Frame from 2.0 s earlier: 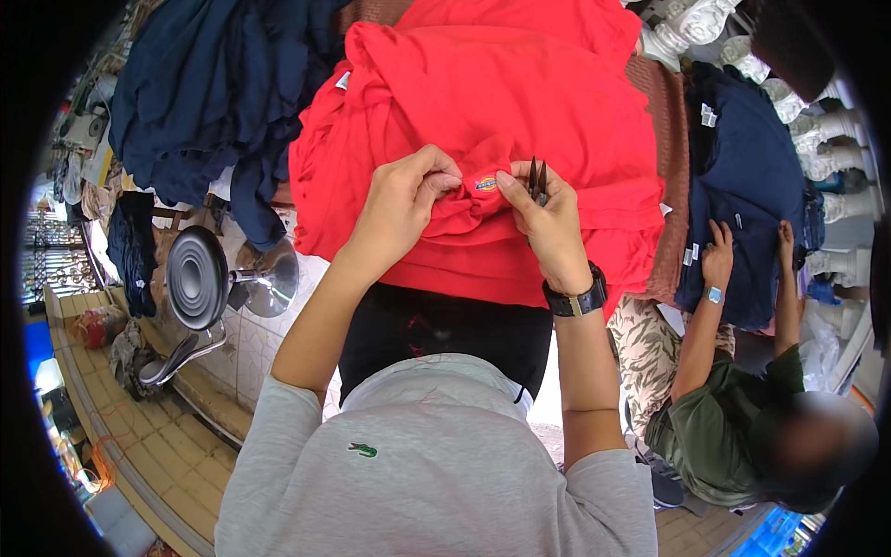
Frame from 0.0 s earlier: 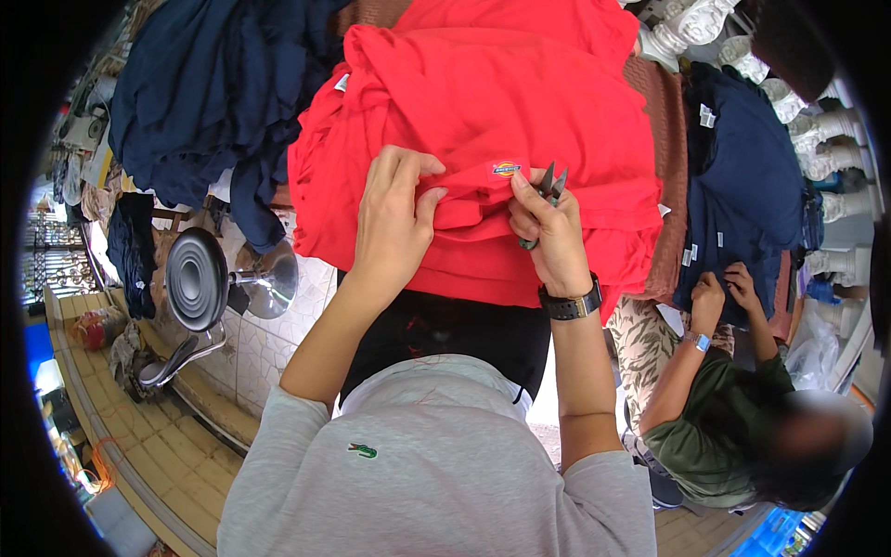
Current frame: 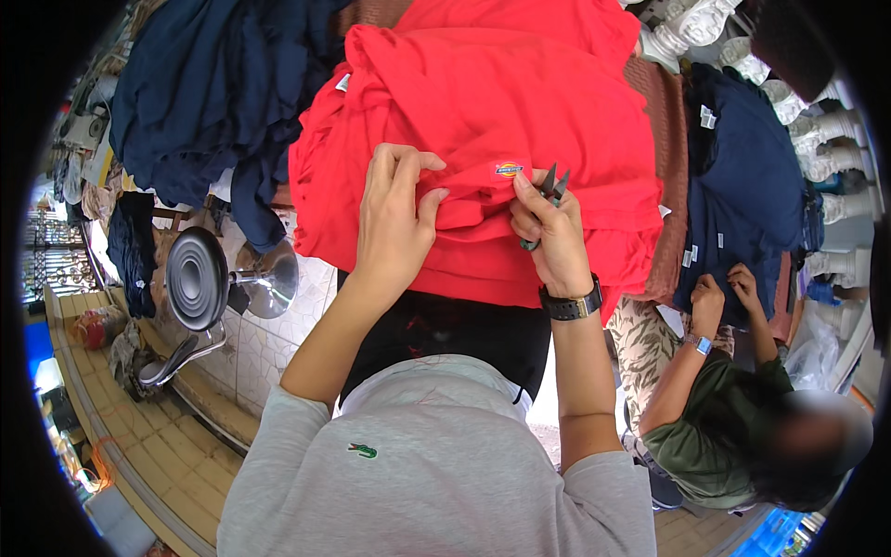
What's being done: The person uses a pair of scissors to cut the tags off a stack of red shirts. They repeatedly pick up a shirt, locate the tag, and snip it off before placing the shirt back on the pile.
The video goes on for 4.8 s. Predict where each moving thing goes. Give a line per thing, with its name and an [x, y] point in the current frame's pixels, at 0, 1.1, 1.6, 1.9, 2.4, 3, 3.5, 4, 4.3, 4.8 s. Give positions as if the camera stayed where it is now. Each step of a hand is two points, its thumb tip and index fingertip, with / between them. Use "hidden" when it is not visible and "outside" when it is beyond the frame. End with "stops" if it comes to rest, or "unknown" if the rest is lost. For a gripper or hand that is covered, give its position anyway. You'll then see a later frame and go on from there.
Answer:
black thread snips: [547, 202] [553, 209] [513, 208] [592, 211] [541, 200] [514, 168] [557, 211] [553, 227] [542, 227] [550, 235]
left hand: [444, 188]/[437, 171] [461, 182]/[464, 190] [464, 187]/[468, 192] [411, 254]/[416, 255] [419, 184]/[411, 181] [411, 262]/[408, 262] [420, 217]/[425, 218] [460, 227]/[453, 212] [458, 229]/[463, 218] [485, 224]/[473, 210]
right hand: [519, 178]/[514, 180] [527, 179]/[530, 184] [495, 205]/[506, 203] [551, 188]/[565, 187] [491, 174]/[507, 144] [478, 153]/[481, 165] [542, 201]/[549, 189] [532, 220]/[547, 214] [505, 222]/[534, 189] [505, 207]/[530, 187]

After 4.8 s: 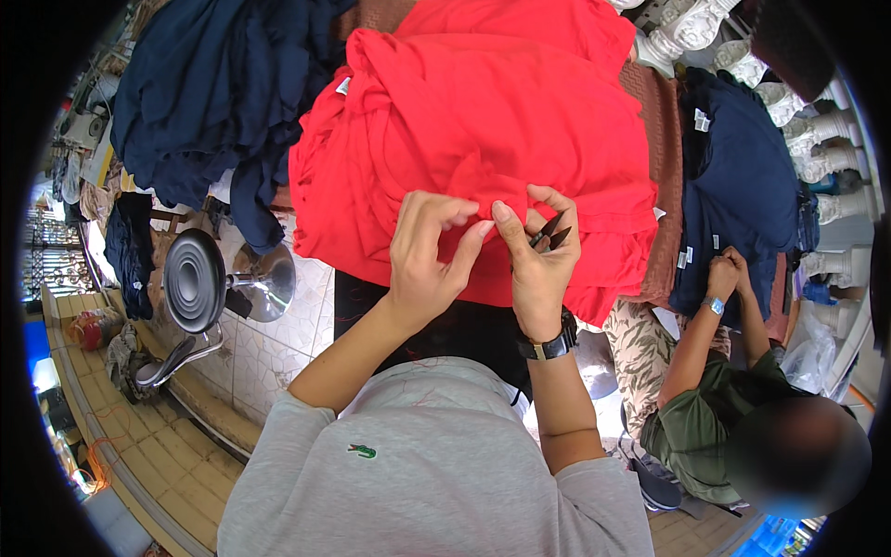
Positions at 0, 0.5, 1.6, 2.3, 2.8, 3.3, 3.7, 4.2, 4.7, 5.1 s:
black thread snips: [547, 237] [548, 234] [488, 250] [499, 262] [540, 273] [615, 284] [553, 301] [536, 284] [555, 241] [673, 246]
red T-shirt: [471, 156] [470, 157] [471, 157] [473, 157] [481, 153] [469, 156] [479, 164] [481, 159] [482, 149] [502, 142]
left hand: [484, 226]/[472, 212] [473, 203]/[470, 198] [479, 211]/[478, 219] [479, 219]/[478, 226] [473, 235]/[467, 198] [259, 137]/[207, 124] [484, 269]/[489, 256] [496, 206]/[487, 211] [499, 182]/[496, 164] [428, 102]/[441, 78]
right hand: [504, 208]/[527, 190] [507, 207]/[526, 191] [501, 234]/[476, 262] [495, 220]/[478, 248] [525, 234]/[509, 266] [585, 259]/[594, 264] [517, 293]/[527, 275] [491, 268]/[513, 257] [525, 212]/[528, 198] [649, 223]/[667, 214]

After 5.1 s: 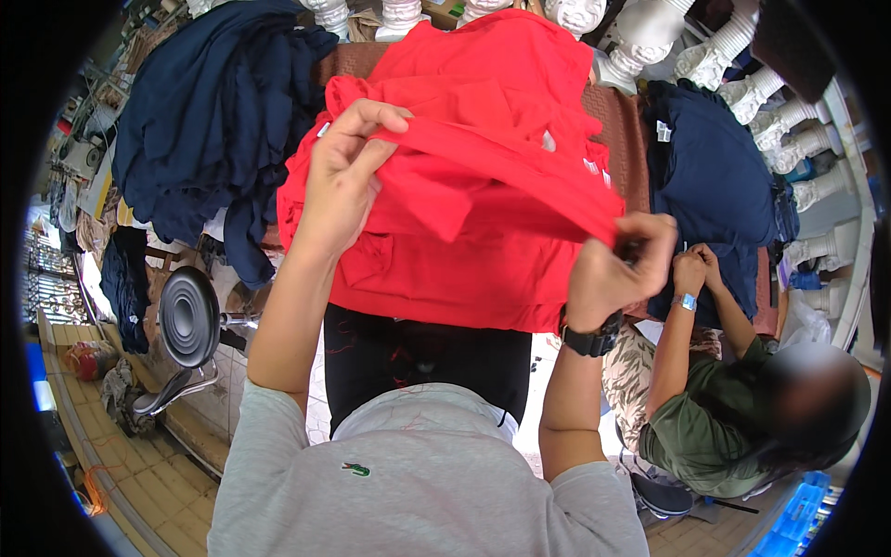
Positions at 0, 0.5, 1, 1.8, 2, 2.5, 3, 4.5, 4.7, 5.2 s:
black thread snips: [626, 251] [529, 294] [491, 255] [484, 268] [444, 284] [435, 281] [437, 285] [486, 270] stops
red T-shirt: [452, 174] [439, 197] [435, 194] [430, 192] [429, 192] [427, 190] [426, 192] stops
left hand: [389, 144]/[396, 123] [317, 201]/[338, 182] [446, 242]/[421, 212] [426, 250]/[423, 241] [417, 256]/[414, 252] [418, 265]/[417, 260] [418, 270]/[417, 264] [422, 247]/[418, 240] [410, 243]/[407, 241] [413, 242]/[409, 236]
right hand: [602, 232]/[615, 221] [494, 288]/[499, 261] [454, 260]/[476, 210] [459, 255]/[462, 233] [451, 258]/[427, 287] [439, 255]/[423, 292] [433, 254]/[423, 290] [449, 267]/[460, 255] stops

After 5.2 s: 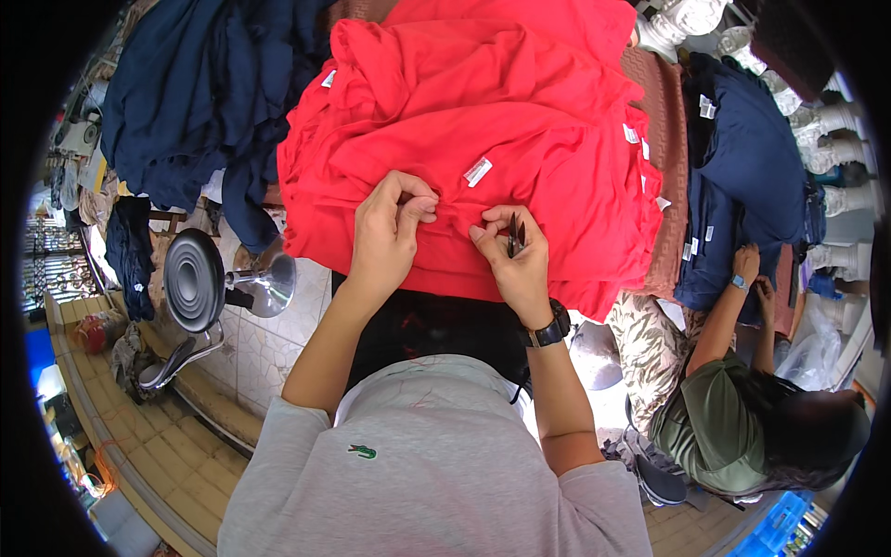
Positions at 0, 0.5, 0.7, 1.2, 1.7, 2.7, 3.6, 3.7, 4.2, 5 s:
black thread snips: [514, 237] [473, 260] [459, 260] [476, 253] [464, 254] [447, 250] [497, 239] [500, 240] hidden hidden
left hand: [435, 204]/[431, 198] [434, 218]/[432, 215] [435, 222]/[433, 220] [438, 218]/[428, 200] [432, 213]/[430, 213] [419, 227]/[422, 226] [419, 224]/[413, 223] [417, 223]/[412, 226] [425, 232]/[422, 231] [414, 275]/[411, 276]
right hand: [474, 231]/[486, 219] [477, 226]/[452, 264] [467, 229]/[440, 270] [482, 223]/[467, 267] [474, 228]/[442, 257] [443, 224]/[430, 256] [466, 233]/[477, 210] [466, 233]/[478, 211] [477, 233]/[468, 251] [476, 231]/[472, 269]

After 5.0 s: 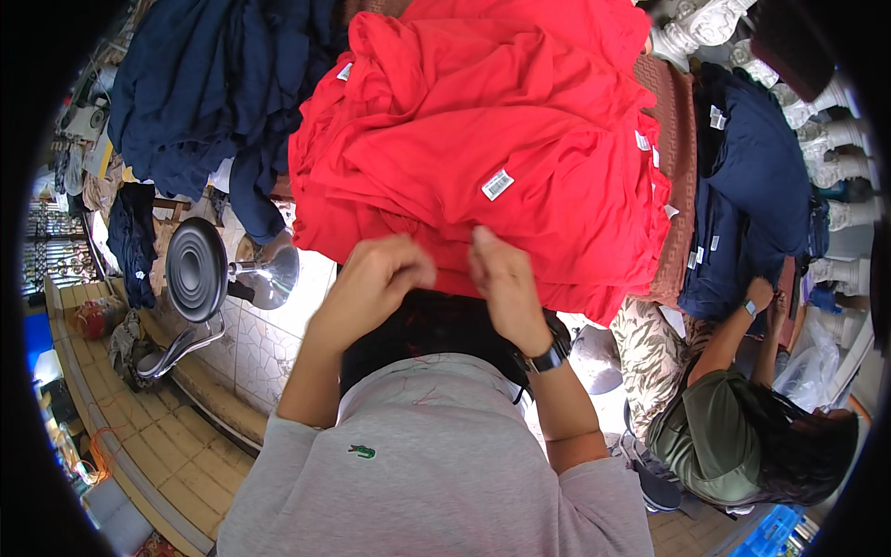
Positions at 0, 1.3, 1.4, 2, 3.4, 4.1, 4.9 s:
black thread snips: hidden [552, 231] [557, 228] [563, 230] [567, 279] [605, 214] [576, 252]
red T-shirt: [472, 155] [473, 153] [474, 153] [476, 153] [475, 156] [486, 158] [491, 155]
left hand: [424, 273]/[420, 274] [501, 210]/[499, 188] [498, 205]/[495, 188] [503, 206]/[499, 196] [489, 271]/[491, 247] [444, 123]/[435, 140] [398, 194]/[385, 185]
right hand: [489, 231]/[482, 268] [530, 211]/[513, 214] [534, 211]/[516, 213] [541, 213]/[519, 208] [561, 240]/[550, 269] [598, 193]/[574, 197] [552, 242]/[574, 218]

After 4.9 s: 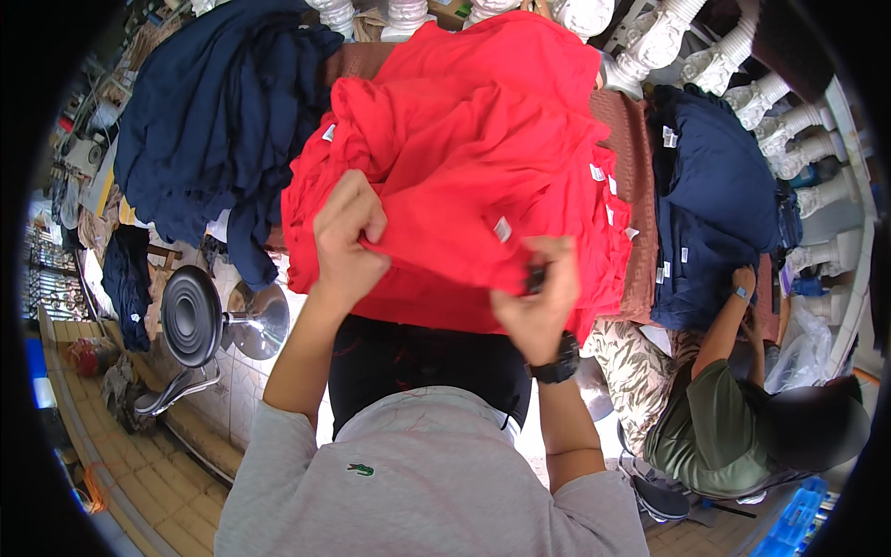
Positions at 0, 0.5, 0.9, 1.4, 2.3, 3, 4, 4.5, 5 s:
black thread snips: [535, 277] [567, 281] [592, 285] [548, 240] [420, 133] [661, 15] [659, 202] [575, 258] [570, 237]
red T-shirt: [452, 202] [470, 207] [450, 207] [410, 205] [403, 219] [379, 136] [410, 180] [409, 191] [397, 187]
left hand: [377, 241]/[365, 233] [393, 277]/[400, 247] [334, 192]/[328, 191] [288, 180]/[300, 190] [249, 254]/[271, 221] [217, 158]/[269, 121] [191, 113]/[207, 88] [206, 106]/[215, 81] [193, 101]/[210, 79]
right hand: [513, 272]/[528, 248] [638, 294]/[650, 280] [566, 275]/[572, 269] [395, 129]/[373, 115] [396, 152]/[385, 131] outside [630, 179]/[635, 192] [550, 243]/[555, 239] [541, 232]/[545, 236]

